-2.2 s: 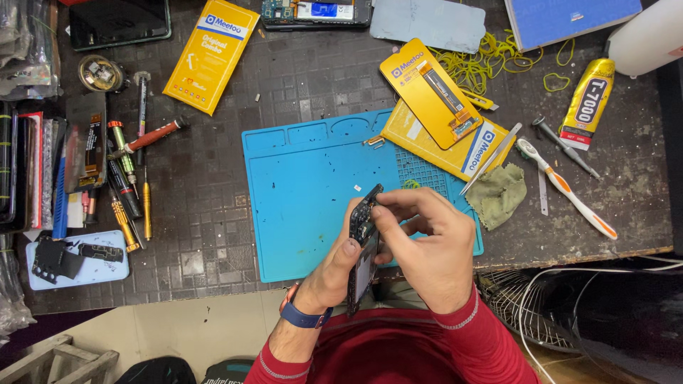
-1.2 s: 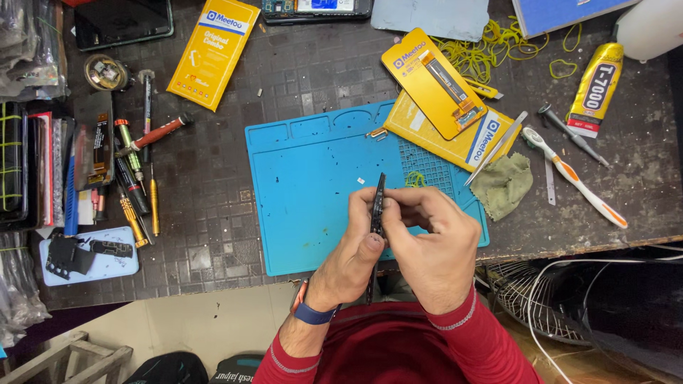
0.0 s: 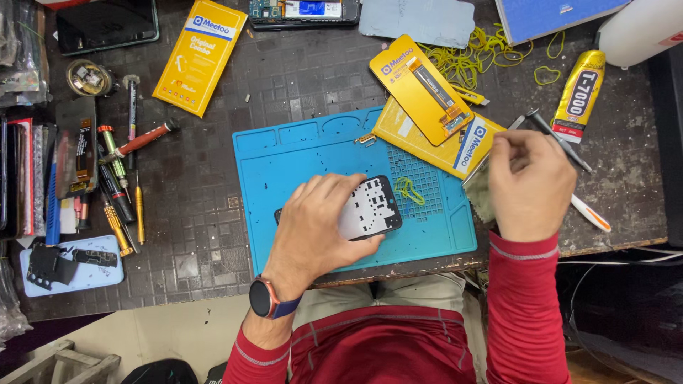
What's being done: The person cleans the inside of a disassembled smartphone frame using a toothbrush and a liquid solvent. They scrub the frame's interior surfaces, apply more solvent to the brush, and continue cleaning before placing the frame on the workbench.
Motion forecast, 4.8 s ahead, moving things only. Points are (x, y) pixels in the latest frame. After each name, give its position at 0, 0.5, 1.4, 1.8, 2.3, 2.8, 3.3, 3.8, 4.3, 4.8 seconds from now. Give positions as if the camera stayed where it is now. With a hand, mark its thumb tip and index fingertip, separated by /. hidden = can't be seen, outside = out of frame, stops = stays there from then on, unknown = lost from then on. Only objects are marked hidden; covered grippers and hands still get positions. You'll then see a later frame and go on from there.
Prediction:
black smartphone frame with silver plate: (341, 211) (338, 211) (336, 212) (336, 213) (338, 213) (337, 212) (338, 214) (332, 218) (334, 233) (334, 239)
orange and white toothbrush: (576, 202) (549, 177) (416, 227) (417, 240) (412, 229) (414, 249) (420, 262) (558, 185) (534, 206) (534, 206)
metal tweezers: (486, 157) (486, 157) (486, 157) (486, 157) (486, 157) (486, 157) (486, 157) (486, 157) (486, 146) (496, 138)
left hand: (376, 235)/(361, 176) (365, 242)/(373, 181) (372, 241)/(370, 180) (372, 240)/(370, 180) (374, 240)/(371, 180) (374, 239)/(371, 179) (372, 240)/(372, 181) (367, 244)/(367, 183) (378, 263)/(373, 190) (383, 274)/(379, 191)
right hand: (503, 144)/(506, 141) (548, 181)/(560, 181) (429, 251)/(408, 218) (427, 255)/(409, 222) (426, 250)/(412, 224) (427, 265)/(411, 233) (428, 278)/(414, 248) (574, 206)/(594, 177) (476, 159)/(500, 149) (509, 156)/(511, 149)

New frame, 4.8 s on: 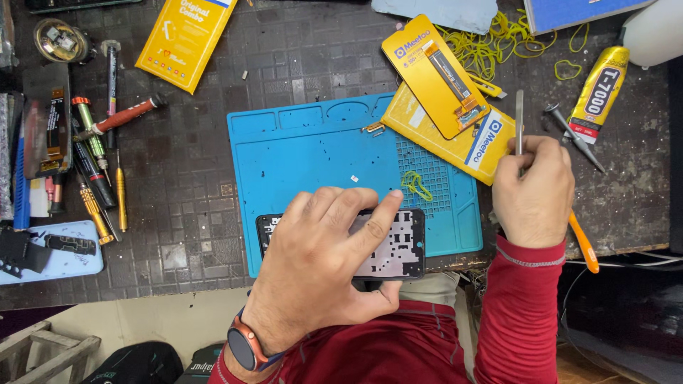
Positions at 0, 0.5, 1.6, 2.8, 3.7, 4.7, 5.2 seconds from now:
black smartphone frame with silver plate: (341, 245) (337, 212) stops
metal tweezers: (519, 139) (585, 169) (421, 252) (448, 239) (430, 253) (431, 242) (424, 258)
crumpled green cloth: (503, 189) (500, 189) (515, 176) stops
left hand: (392, 284)/(396, 195) (377, 239)/(377, 175) stops
right hand: (523, 154)/(526, 147) (531, 150)/(552, 149) (404, 231)/(407, 223) (415, 220)/(418, 213) (406, 217)/(409, 218) (408, 221)/(415, 215) (409, 222)/(409, 222)

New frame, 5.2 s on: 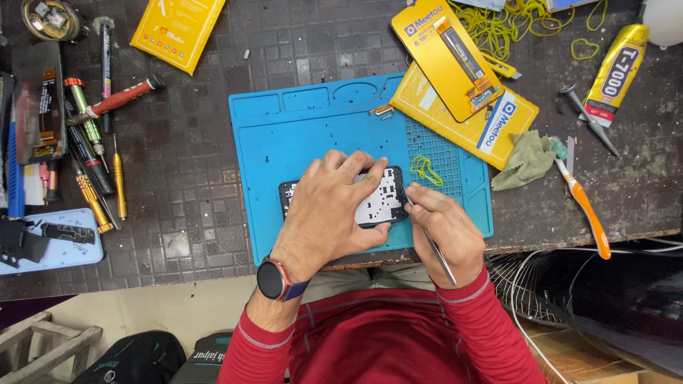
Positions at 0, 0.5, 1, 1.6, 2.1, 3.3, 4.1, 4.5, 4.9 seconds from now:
metal tweezers: (434, 245) (456, 218) (448, 224) (460, 222) (458, 222) (469, 196) (458, 192) (446, 205) (455, 191)
right hand: (416, 210)/(417, 209) (418, 201)/(433, 198) (418, 200)/(426, 196) (420, 206)/(434, 201) (422, 209)/(432, 204) (431, 189)/(433, 178) (426, 187)/(432, 180) (419, 191)/(420, 183) (426, 187)/(428, 181)

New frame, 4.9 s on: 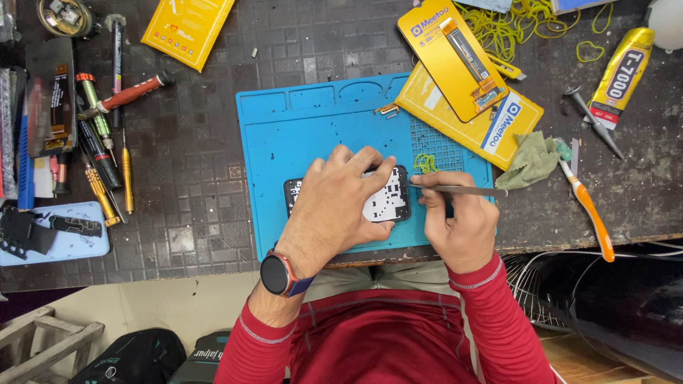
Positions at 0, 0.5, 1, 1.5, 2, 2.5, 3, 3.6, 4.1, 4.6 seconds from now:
orange and white toothbrush: (586, 199) (586, 199) (586, 199) (586, 199) (585, 192) (558, 219) (448, 224) (448, 244) (467, 255) (447, 212)
metal tweezers: (459, 190) (459, 193) (462, 189) (479, 180) (438, 155) stops
right hand: (429, 185)/(431, 179) (429, 186)/(431, 180) (430, 187)/(433, 183) (446, 184)/(456, 164) (552, 191)/(571, 178) (561, 239)/(585, 211) (439, 239)/(432, 205) (435, 245)/(426, 215) (462, 270)/(455, 237) (448, 218)/(435, 186)

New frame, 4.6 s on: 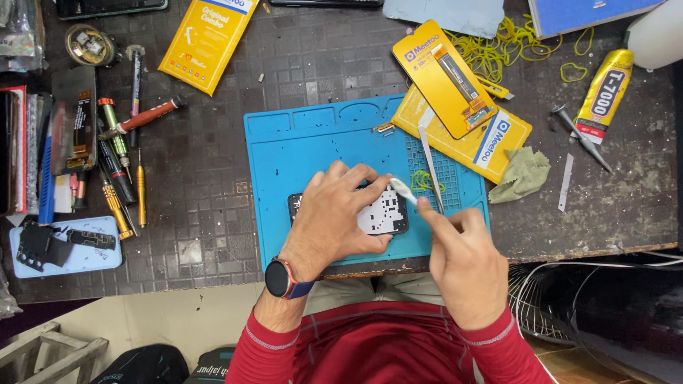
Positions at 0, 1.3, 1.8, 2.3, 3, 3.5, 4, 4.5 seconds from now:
orange and white toothbrush: (440, 222) (405, 243) (379, 235) (385, 241) (399, 254) (418, 246) (423, 251) (428, 255)
white plastic solvent bottle: (646, 44) (646, 44) (646, 44) (646, 44) outside outside outside hidden
white bottle cap: hidden hidden hidden outside (628, 162) hidden hidden hidden
left hand: (382, 238)/(388, 180) (403, 208)/(414, 220) (376, 201)/(390, 223) (390, 210)/(411, 215) (409, 238)/(423, 198) (427, 242)/(431, 195) (438, 239)/(438, 189) (444, 245)/(443, 192)
right hand: (443, 229)/(429, 199) (445, 243)/(427, 226) outside outside outside (574, 118)/(588, 104) (601, 121)/(548, 132) (592, 136)/(562, 131)

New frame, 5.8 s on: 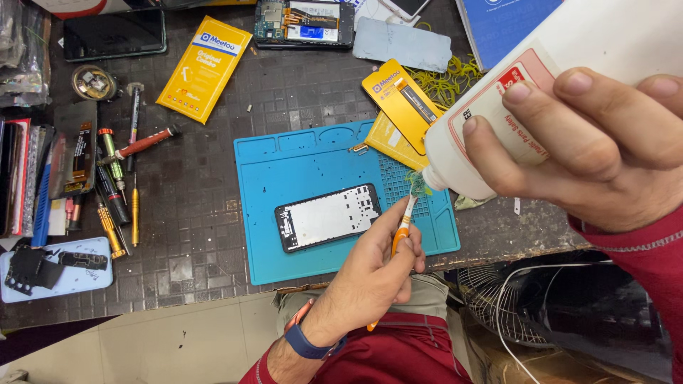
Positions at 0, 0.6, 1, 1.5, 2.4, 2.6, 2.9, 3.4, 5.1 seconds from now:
white plastic solvent bottle: (555, 91) (557, 87) (556, 88) (558, 89) (635, 126) (636, 149) (629, 194) (634, 162) (634, 162)
right hand: (502, 127)/(479, 129) (511, 120)/(476, 124) (513, 127)/(476, 128) (512, 121)/(476, 125) (577, 156)/(615, 123) (615, 168)/(647, 132) (605, 200)/(651, 174) (617, 201)/(678, 201) (644, 162)/(669, 150)

